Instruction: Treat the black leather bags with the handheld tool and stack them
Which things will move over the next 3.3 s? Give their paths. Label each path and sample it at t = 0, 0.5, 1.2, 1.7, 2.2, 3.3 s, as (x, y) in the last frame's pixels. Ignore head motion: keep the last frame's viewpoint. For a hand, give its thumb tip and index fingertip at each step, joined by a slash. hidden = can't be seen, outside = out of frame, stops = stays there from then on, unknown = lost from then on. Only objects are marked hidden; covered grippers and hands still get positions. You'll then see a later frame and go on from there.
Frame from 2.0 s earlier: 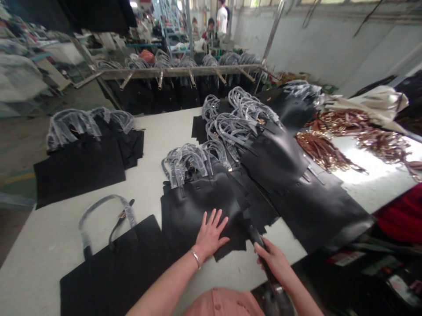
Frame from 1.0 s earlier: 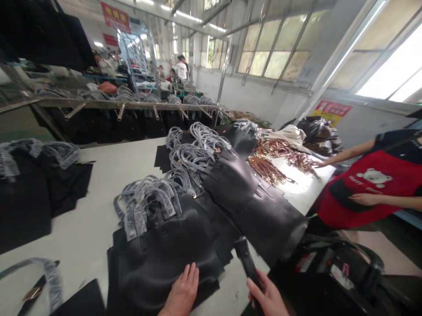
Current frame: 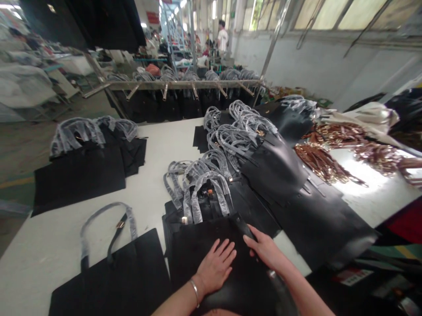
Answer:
black handheld tool: (249, 237) (253, 239) (209, 249) (202, 242) (206, 250) (203, 255)
black leather tote bag with gold clasp: (214, 262) (216, 262) (216, 262) (216, 262) (205, 271) (203, 282)
left hand: (231, 269)/(238, 253) (231, 270)/(236, 255) (228, 273)/(229, 272) (183, 245)/(182, 238) (179, 237)/(180, 232) (191, 247)/(192, 239)
right hand: (246, 238)/(243, 228) (247, 240)/(247, 229) (209, 258)/(206, 241) (203, 250)/(203, 234) (208, 266)/(207, 243) (204, 267)/(206, 243)

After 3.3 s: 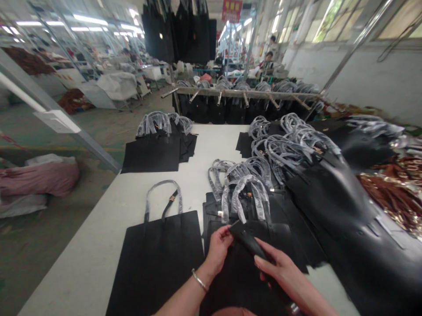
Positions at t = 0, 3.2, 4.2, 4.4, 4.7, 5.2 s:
black handheld tool: (251, 245) (359, 312) (298, 275) (301, 275) (347, 278) outside
black leather tote bag with gold clasp: (249, 268) (264, 281) (254, 281) stops
left hand: (238, 235)/(237, 228) (288, 271)/(285, 255) (269, 274)/(270, 259) stops
right hand: (255, 253)/(251, 236) outside/(349, 300) (301, 281)/(294, 268) (305, 279)/(296, 267) (342, 269)/(332, 258) outside

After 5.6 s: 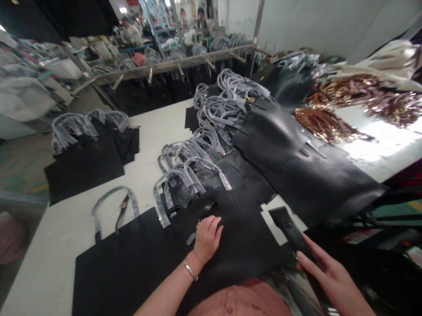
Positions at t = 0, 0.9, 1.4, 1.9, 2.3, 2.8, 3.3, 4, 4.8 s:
black handheld tool: (295, 237) (225, 213) (226, 208) (222, 213) (214, 225) (209, 232) (211, 237) (182, 228) (219, 238)
black leather tote bag with gold clasp: (224, 241) (227, 239) (231, 237) (232, 240) (233, 243) (231, 247) (231, 244) (230, 241) (221, 241)
left hand: (219, 224)/(218, 215) (207, 197)/(205, 199) (208, 199)/(206, 198) (209, 202)/(208, 194) (211, 204)/(208, 195) (212, 205)/(208, 195) (197, 211)/(199, 198) (200, 214)/(201, 200) (193, 228)/(202, 231)
right hand: (296, 252)/(294, 232) (224, 218)/(225, 208) (225, 216)/(228, 204) (225, 222)/(227, 210) (217, 234)/(213, 220) (212, 238)/(207, 224) (215, 245)/(210, 227) (183, 236)/(184, 221) (226, 251)/(222, 232)

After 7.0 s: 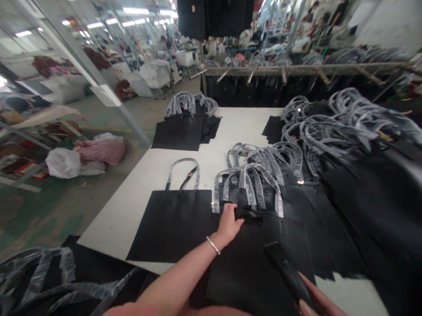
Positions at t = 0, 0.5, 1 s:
black leather tote bag with gold clasp: (258, 263) (250, 251) (166, 220)
left hand: (242, 220)/(240, 208) (247, 217)/(242, 212) (184, 187)/(177, 177)

